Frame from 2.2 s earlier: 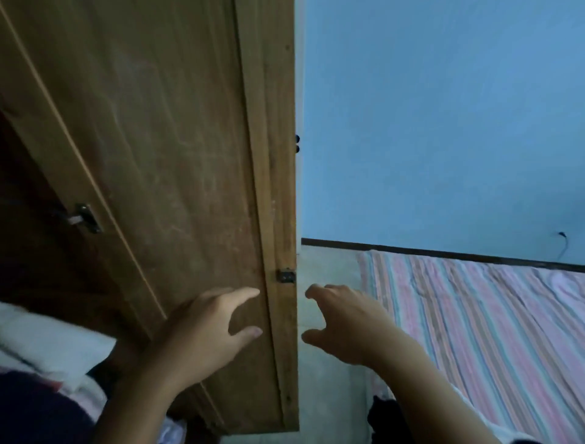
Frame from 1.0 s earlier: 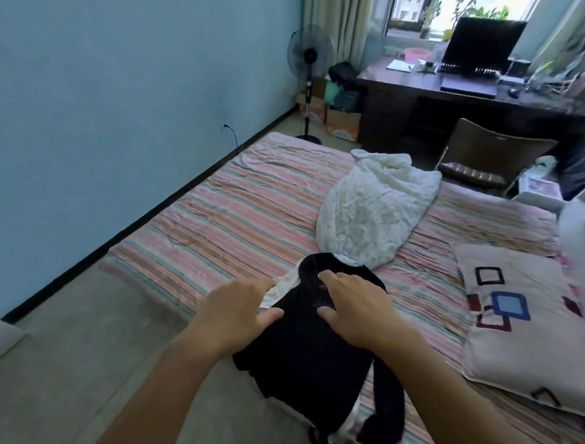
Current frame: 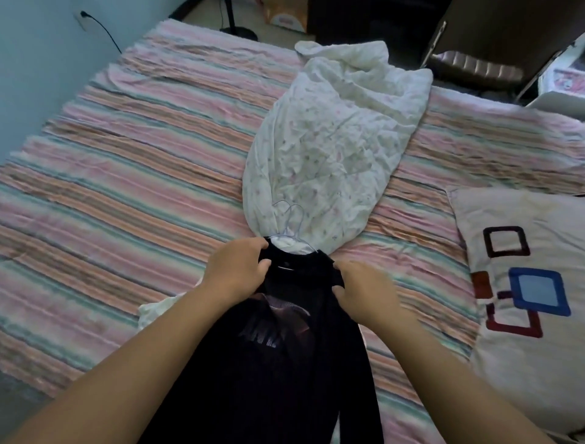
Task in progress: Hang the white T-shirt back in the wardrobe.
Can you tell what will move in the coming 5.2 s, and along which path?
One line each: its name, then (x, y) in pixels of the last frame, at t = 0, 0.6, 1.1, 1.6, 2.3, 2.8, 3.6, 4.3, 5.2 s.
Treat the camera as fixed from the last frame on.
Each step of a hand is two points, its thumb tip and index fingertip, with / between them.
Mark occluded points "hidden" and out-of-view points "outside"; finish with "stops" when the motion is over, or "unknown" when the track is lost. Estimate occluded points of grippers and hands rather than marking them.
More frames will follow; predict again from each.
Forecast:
black long-sleeved shirt on a hanger: (274, 362) (271, 349) (276, 347) (269, 340) (223, 391) outside hidden hidden hidden
left hand: (269, 258)/(267, 240) (247, 254)/(250, 247) (244, 255)/(243, 249) (226, 270)/(232, 268) (13, 438)/(38, 433) unknown
right hand: (335, 283)/(337, 271) (320, 266)/(320, 254) (319, 262)/(321, 259) (309, 267)/(300, 262) (203, 373)/(194, 402) unknown

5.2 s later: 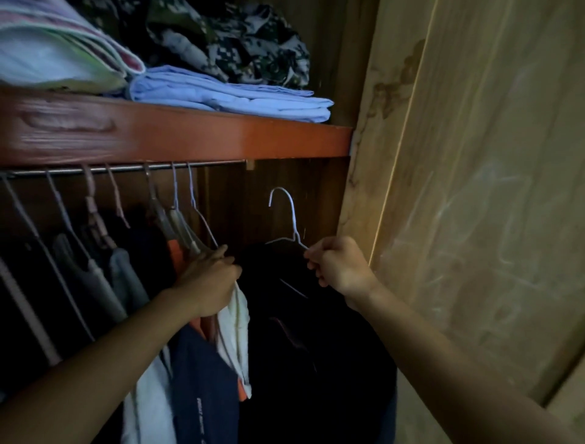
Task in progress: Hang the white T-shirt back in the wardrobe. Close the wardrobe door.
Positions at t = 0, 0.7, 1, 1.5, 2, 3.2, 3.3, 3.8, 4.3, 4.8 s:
black long-sleeved shirt on a hanger: (311, 352) (269, 317) (265, 311) (250, 313) (246, 348) hidden hidden hidden hidden hidden
left hand: (229, 281)/(237, 276) (229, 267)/(227, 272) (228, 266)/(229, 270) (231, 276)/(226, 272) (244, 280)/(245, 251) outside outside unknown
right hand: (316, 255)/(306, 259) (244, 200)/(243, 204) (219, 189)/(225, 192) (210, 206)/(223, 211) (269, 269)/(268, 269) outside outside unknown

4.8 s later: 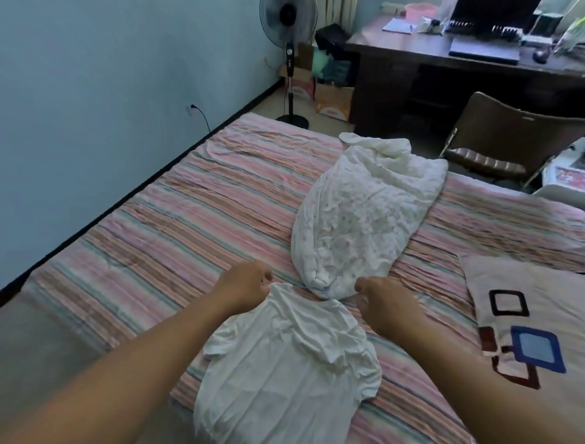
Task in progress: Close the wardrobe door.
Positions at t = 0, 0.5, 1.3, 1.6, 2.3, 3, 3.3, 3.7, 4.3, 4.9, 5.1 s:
white T-shirt on a hanger: (288, 366) (288, 366) (295, 365) (296, 352) (264, 337) outside hidden hidden hidden hidden hidden
left hand: (267, 281)/(271, 277) (278, 286)/(275, 285) (289, 289)/(286, 287) (290, 277)/(288, 285) (238, 260)/(227, 276) unknown
right hand: (359, 294)/(357, 291) (346, 299)/(347, 299) (339, 309)/(334, 308) (343, 304)/(336, 302) (282, 287)/(277, 271) outside unknown

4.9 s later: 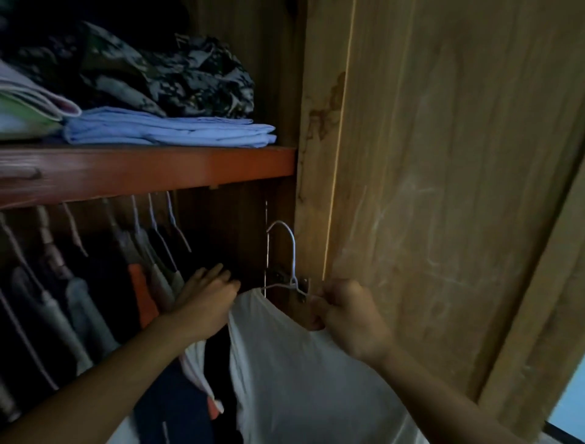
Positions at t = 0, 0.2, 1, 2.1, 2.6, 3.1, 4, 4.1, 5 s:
white T-shirt on a hanger: (311, 385) (297, 372) (247, 315) (243, 328) (250, 354) stops
left hand: (233, 295)/(245, 276) (209, 308)/(212, 293) (207, 289)/(207, 285) (173, 295)/(167, 285) (164, 372)/(147, 360) outside unknown
right hand: (313, 296)/(314, 316) (286, 284)/(280, 298) (200, 215)/(212, 216) (200, 254)/(203, 251) (193, 314)/(193, 300) (139, 432)/(111, 413) unknown

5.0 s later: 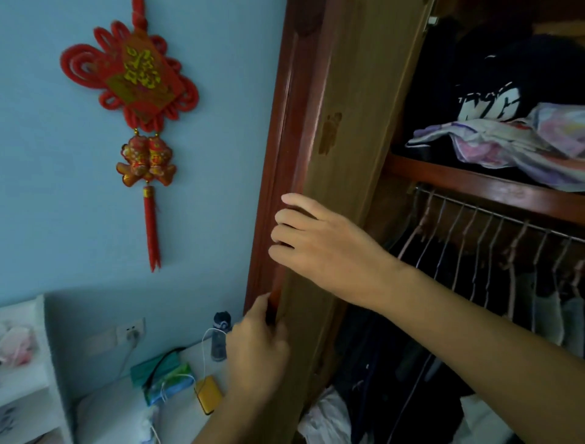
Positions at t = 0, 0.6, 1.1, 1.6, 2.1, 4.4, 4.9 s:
wooden wardrobe door with a picture sticker: (334, 201) (450, 233) (465, 225) (450, 217) (467, 205) stops
left hand: (280, 318)/(279, 298) (461, 368)/(431, 327) (529, 351)/(484, 314) (531, 338)/(483, 304) (514, 334)/(525, 304) unknown
right hand: (296, 241)/(281, 246) (453, 307)/(440, 302) (524, 292)/(504, 285) (543, 282)/(507, 270) (536, 306)/(538, 274) outside (552, 398)/outside

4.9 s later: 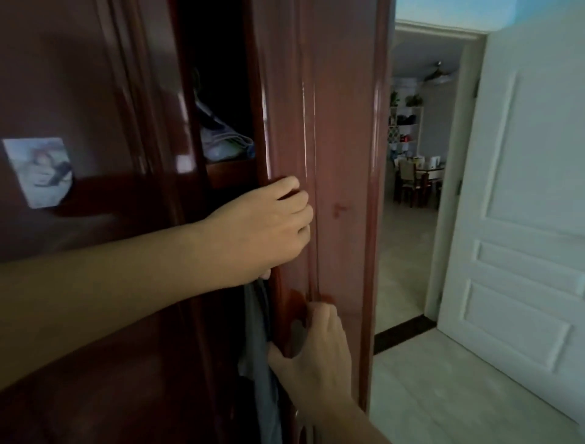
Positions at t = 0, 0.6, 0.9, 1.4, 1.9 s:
plain wooden wardrobe door: (324, 220) (307, 204) (306, 187) (308, 192) (307, 185)
left hand: (272, 267)/(299, 215) (228, 218)/(255, 198) (225, 230)/(252, 197) (216, 235)/(250, 203) (195, 302)/(189, 261)
right hand: (264, 346)/(296, 314) (229, 301)/(261, 283) (232, 307)/(251, 263) (236, 315)/(245, 264) (261, 299)/(250, 274)

